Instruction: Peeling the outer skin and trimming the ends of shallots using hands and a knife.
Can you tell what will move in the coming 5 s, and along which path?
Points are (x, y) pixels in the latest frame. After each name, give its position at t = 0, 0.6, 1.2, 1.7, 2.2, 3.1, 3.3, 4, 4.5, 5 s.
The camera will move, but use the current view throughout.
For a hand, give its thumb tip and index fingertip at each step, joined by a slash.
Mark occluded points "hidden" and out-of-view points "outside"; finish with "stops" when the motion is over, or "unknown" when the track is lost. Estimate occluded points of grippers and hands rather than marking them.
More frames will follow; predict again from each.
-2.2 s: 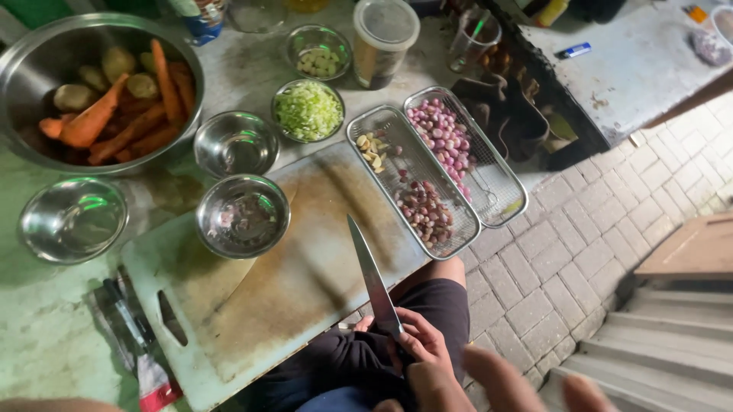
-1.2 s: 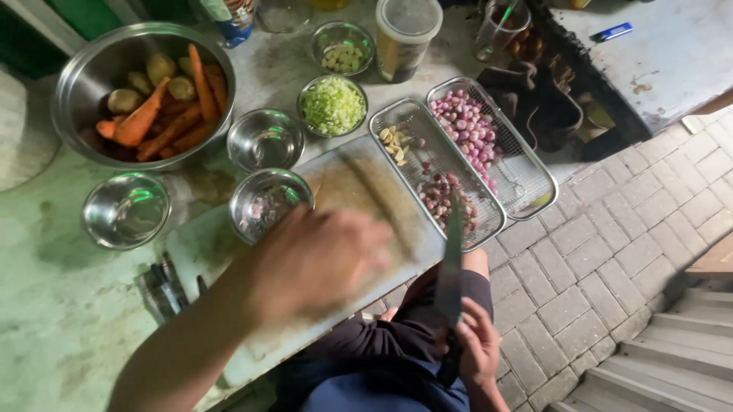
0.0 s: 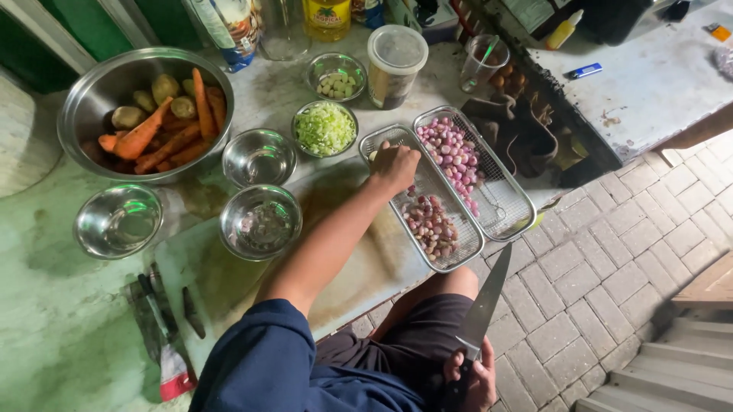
kitchen knife with black handle: (478, 318) (477, 318) (480, 318) (476, 318) (472, 320) (479, 326) (479, 325) (488, 336) (492, 338) (417, 324)
left hand: (407, 163)/(409, 170) (413, 163)/(407, 175) (408, 162)/(405, 176) (406, 166)/(405, 178) (402, 184)/(403, 185) (410, 182)/(413, 190) (414, 188)/(406, 195) (493, 180)/(486, 195) (492, 193)/(489, 190) (354, 277)/(353, 281)
right hand: (477, 364)/(483, 335) (476, 363)/(483, 335) (477, 362)/(485, 336) (475, 359)/(480, 333) (471, 360)/(480, 333) (480, 364)/(489, 338) (479, 364)/(488, 336) (486, 378)/(496, 350) (489, 379)/(502, 353) (429, 368)/(434, 332)

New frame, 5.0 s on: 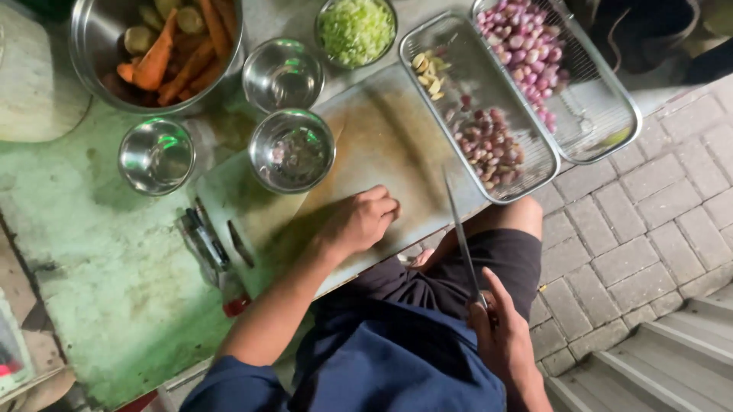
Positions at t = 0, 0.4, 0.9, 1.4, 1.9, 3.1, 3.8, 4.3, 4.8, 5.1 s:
kitchen knife with black handle: (467, 261) (432, 259) (431, 260) (428, 254) (432, 262) (436, 263) (425, 252) (435, 265) (416, 236) (438, 273)
left hand: (396, 211)/(395, 215) (394, 200)/(389, 205) (385, 193)/(386, 210) stops
right hand: (478, 307)/(486, 269) (452, 318)/(451, 281) (455, 320)/(450, 283) (452, 314)/(446, 276) (456, 326)/(452, 288) (462, 330)/(456, 293) (449, 317)/(442, 277) (464, 334)/(457, 296) (442, 299)/(434, 262) (464, 341)/(458, 301)

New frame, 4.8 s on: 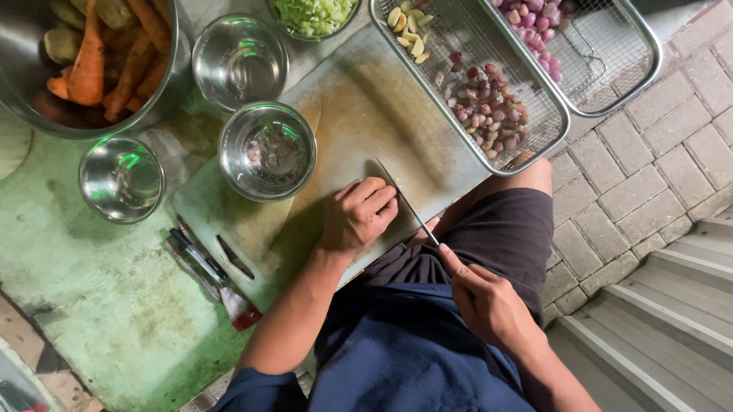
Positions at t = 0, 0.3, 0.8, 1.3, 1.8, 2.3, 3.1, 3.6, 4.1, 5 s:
kitchen knife with black handle: (421, 223) (450, 257) (443, 252) (439, 251) (439, 251) (436, 246) (432, 247) (453, 247) (451, 239) (465, 256)
left hand: (384, 188)/(388, 202) (387, 185)/(388, 202) (390, 186)/(391, 198) (387, 186)/(387, 199) (388, 187)/(388, 196) (386, 189)/(387, 197) (385, 190)/(385, 200) (384, 192)/(384, 195) (423, 238)/(424, 213) (388, 191)/(391, 185)
right hand: (458, 286)/(445, 249) (487, 324)/(475, 285) (479, 316)/(468, 277) (475, 315)/(463, 276) (476, 315)/(465, 277) (473, 306)/(459, 268) (467, 309)/(455, 267) (488, 305)/(474, 274) (480, 286)/(461, 268) (492, 294)/(484, 264)

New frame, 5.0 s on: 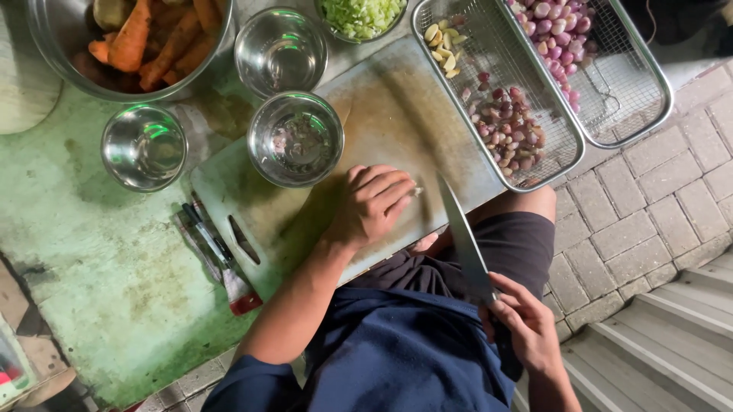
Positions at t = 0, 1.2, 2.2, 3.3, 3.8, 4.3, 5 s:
kitchen knife with black handle: (473, 265) (433, 247) (426, 241) (424, 242) (461, 234) (471, 273) (470, 281)
left hand: (410, 190)/(414, 185) (409, 188)/(424, 188) (404, 195)/(417, 191) (383, 186)/(383, 182) (310, 137)/(302, 144) (440, 78)/(440, 104) (473, 46)/(485, 45)
right hand: (496, 304)/(490, 275) (456, 282)/(448, 256) (453, 276)/(441, 250) (452, 283)/(445, 251) (482, 278)/(478, 243) (498, 306)/(490, 277) (509, 313)/(494, 289)

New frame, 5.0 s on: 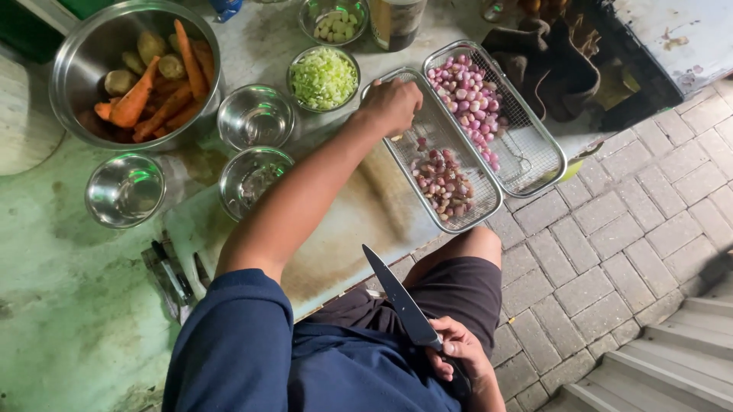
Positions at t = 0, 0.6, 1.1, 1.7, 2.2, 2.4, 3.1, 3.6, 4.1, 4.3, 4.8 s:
kitchen knife with black handle: (412, 317) (410, 316) (413, 308) (408, 298) (400, 288) (412, 304) (435, 341) (422, 280) (402, 254) (405, 266) (395, 266)
left hand: (408, 117)/(418, 117) (410, 131)/(410, 131) (385, 133)/(387, 138) (366, 222)/(368, 217) (357, 219)/(353, 227) (361, 221)/(366, 223) (364, 223)/(367, 223) (364, 224)/(366, 224) (355, 225)/(359, 231) (354, 225)/(354, 235) (355, 226)/(356, 222)
right hand: (448, 348)/(434, 324) (447, 347)/(433, 324) (446, 343)/(435, 318) (444, 335)/(430, 309) (439, 323)/(422, 297) (447, 351)/(433, 320) (469, 391)/(455, 362) (431, 335)/(431, 297) (410, 301)/(420, 265) (413, 307)/(423, 269) (410, 321)/(411, 281)

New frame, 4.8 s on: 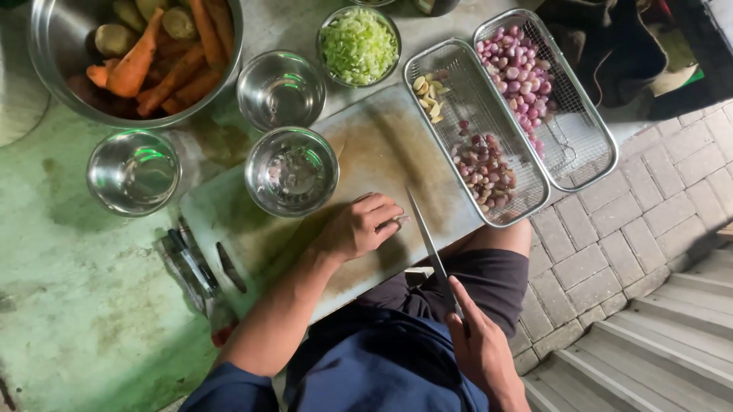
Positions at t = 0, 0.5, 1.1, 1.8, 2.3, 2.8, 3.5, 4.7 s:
kitchen knife with black handle: (435, 261) (427, 256) (424, 250) (429, 265) (433, 270) (433, 274) (434, 273) (437, 264)

